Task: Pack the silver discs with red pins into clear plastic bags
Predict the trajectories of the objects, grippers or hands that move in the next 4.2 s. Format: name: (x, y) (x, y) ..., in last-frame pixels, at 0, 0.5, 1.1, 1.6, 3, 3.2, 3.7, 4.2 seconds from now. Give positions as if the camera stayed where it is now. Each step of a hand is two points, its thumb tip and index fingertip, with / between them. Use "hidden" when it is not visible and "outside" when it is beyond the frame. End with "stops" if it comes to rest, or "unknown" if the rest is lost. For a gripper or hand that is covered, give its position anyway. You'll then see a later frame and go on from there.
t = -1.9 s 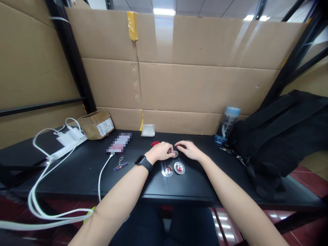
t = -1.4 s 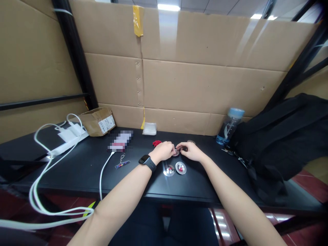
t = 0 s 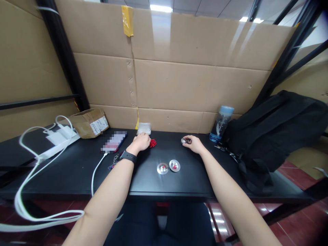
silver disc: (175, 165) (175, 165) (175, 165) (172, 157) (185, 136) (186, 139) hidden hidden
silver disc: (162, 168) (162, 168) (162, 168) (162, 168) (162, 168) (162, 168) (162, 168) (169, 165)
left hand: (150, 138)/(149, 140) (161, 149)/(160, 146) (169, 167)/(174, 160) (173, 156)/(173, 157) (157, 137)/(157, 135) (151, 137)/(151, 135) (153, 141)/(154, 140) (167, 164)/(169, 161)

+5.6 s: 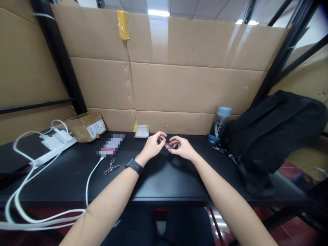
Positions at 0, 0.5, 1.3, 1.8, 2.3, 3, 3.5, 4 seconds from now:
silver disc: (168, 145) (169, 143) (182, 145) hidden hidden hidden hidden hidden
pile of red pins: (149, 146) (149, 146) (149, 146) (151, 147) (152, 145) (160, 148) stops
stack of silver discs: (182, 145) (182, 145) (182, 145) (181, 146) (181, 147) (182, 146) (176, 148) (176, 148)
left hand: (165, 142)/(167, 139) (169, 146)/(167, 140) (152, 144)/(152, 144) (153, 149)/(153, 144) (155, 148)/(153, 140) (161, 153)/(163, 142) (161, 154)/(163, 143) (157, 159)/(153, 143)
right hand: (169, 151)/(169, 143) (170, 148)/(170, 138) (183, 147)/(182, 144) (182, 149)/(182, 145) (182, 149)/(182, 145) (182, 151)/(181, 143) (176, 152)/(175, 142) (178, 156)/(182, 142)

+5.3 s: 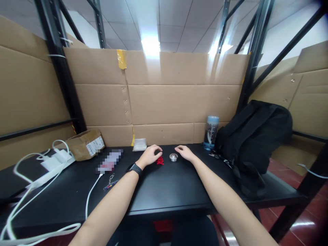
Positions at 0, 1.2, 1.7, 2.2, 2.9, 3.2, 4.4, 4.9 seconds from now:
silver disc: hidden (172, 151) (167, 148) (166, 148) (171, 153) (171, 155) (172, 170) (172, 170)
left hand: (161, 151)/(162, 151) (166, 153)/(167, 154) (166, 150)/(165, 145) (165, 149)/(164, 144) (166, 148)/(164, 143) (166, 148)/(164, 143) (154, 161)/(155, 159) (158, 164)/(160, 163)
right hand: (175, 147)/(174, 148) (174, 155)/(172, 149) (168, 154)/(167, 146) (166, 154)/(167, 145) (169, 146)/(169, 150) (168, 150)/(168, 152) (175, 159)/(173, 154) (174, 159)/(172, 155)

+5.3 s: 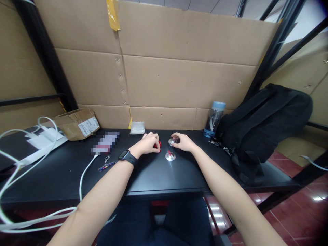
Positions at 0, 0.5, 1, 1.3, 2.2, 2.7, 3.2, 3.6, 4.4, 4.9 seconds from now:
silver disc: (173, 141) (172, 135) (165, 135) (165, 134) (165, 145) (164, 145) (163, 138) (165, 136) hidden hidden
silver disc: (171, 156) (171, 156) (171, 156) (171, 156) (171, 156) (171, 156) (170, 141) (169, 138) stops
left hand: (159, 151)/(159, 151) (163, 138)/(163, 137) (164, 134)/(164, 134) (164, 134)/(165, 135) (165, 135)/(166, 136) (164, 141)/(164, 141) (161, 136)/(162, 137) (164, 135)/(164, 135) (143, 134)/(144, 134) (139, 137)/(142, 136)
right hand: (173, 146)/(171, 138) (172, 141)/(171, 132) (165, 140)/(167, 131) (165, 140)/(167, 133) (167, 140)/(167, 142) (167, 143)/(168, 144) (170, 141)/(171, 141) (167, 137)/(169, 137) (169, 142)/(167, 134) (169, 144)/(167, 135)

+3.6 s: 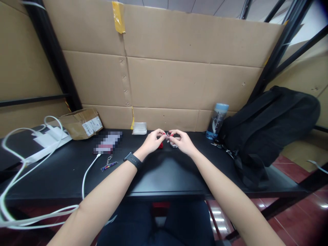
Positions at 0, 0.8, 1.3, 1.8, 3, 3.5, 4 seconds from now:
silver disc: (171, 139) (172, 139) (173, 139) (173, 140) (172, 148) (175, 170) (174, 173)
clear plastic bag: hidden hidden hidden (138, 128) (159, 172) (161, 167) (160, 168)
left hand: (166, 136)/(165, 136) (145, 134)/(146, 135) (141, 137)/(144, 136) (139, 132)/(143, 129) (159, 192)/(166, 181) (159, 190)/(169, 180) (159, 192)/(168, 182)
right hand: (169, 138)/(171, 138) (171, 144)/(169, 135) (171, 145)/(169, 137) (171, 145)/(169, 137) (169, 157)/(166, 143) (175, 177)/(173, 170) (170, 182)/(171, 177)

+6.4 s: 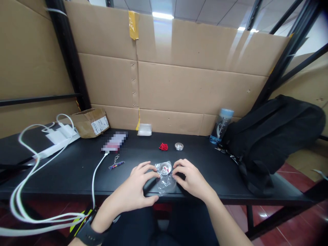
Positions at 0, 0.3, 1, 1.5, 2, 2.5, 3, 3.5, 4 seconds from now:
silver disc: (165, 169) (166, 170) (170, 174) (169, 178) (171, 178) (173, 175) (173, 179) (170, 179) (196, 153)
clear plastic bag: (164, 178) (166, 179) (170, 174) (169, 177) (170, 178) (169, 176) (170, 178) (169, 178) (194, 153)
left hand: (155, 195)/(161, 178) (161, 198)/(165, 182) (163, 181)/(161, 173) (163, 182)/(166, 163) (158, 180)/(163, 161) (158, 175)/(162, 163) (161, 178)/(162, 165) (161, 179)/(163, 176) (160, 177)/(162, 173)
right hand: (176, 176)/(174, 179) (177, 180)/(174, 177) (181, 175)/(179, 174) (179, 181)/(171, 175) (179, 176)/(176, 169) (180, 180)/(176, 170) (178, 179)/(178, 171) (175, 186)/(170, 180) (201, 155)/(196, 155)

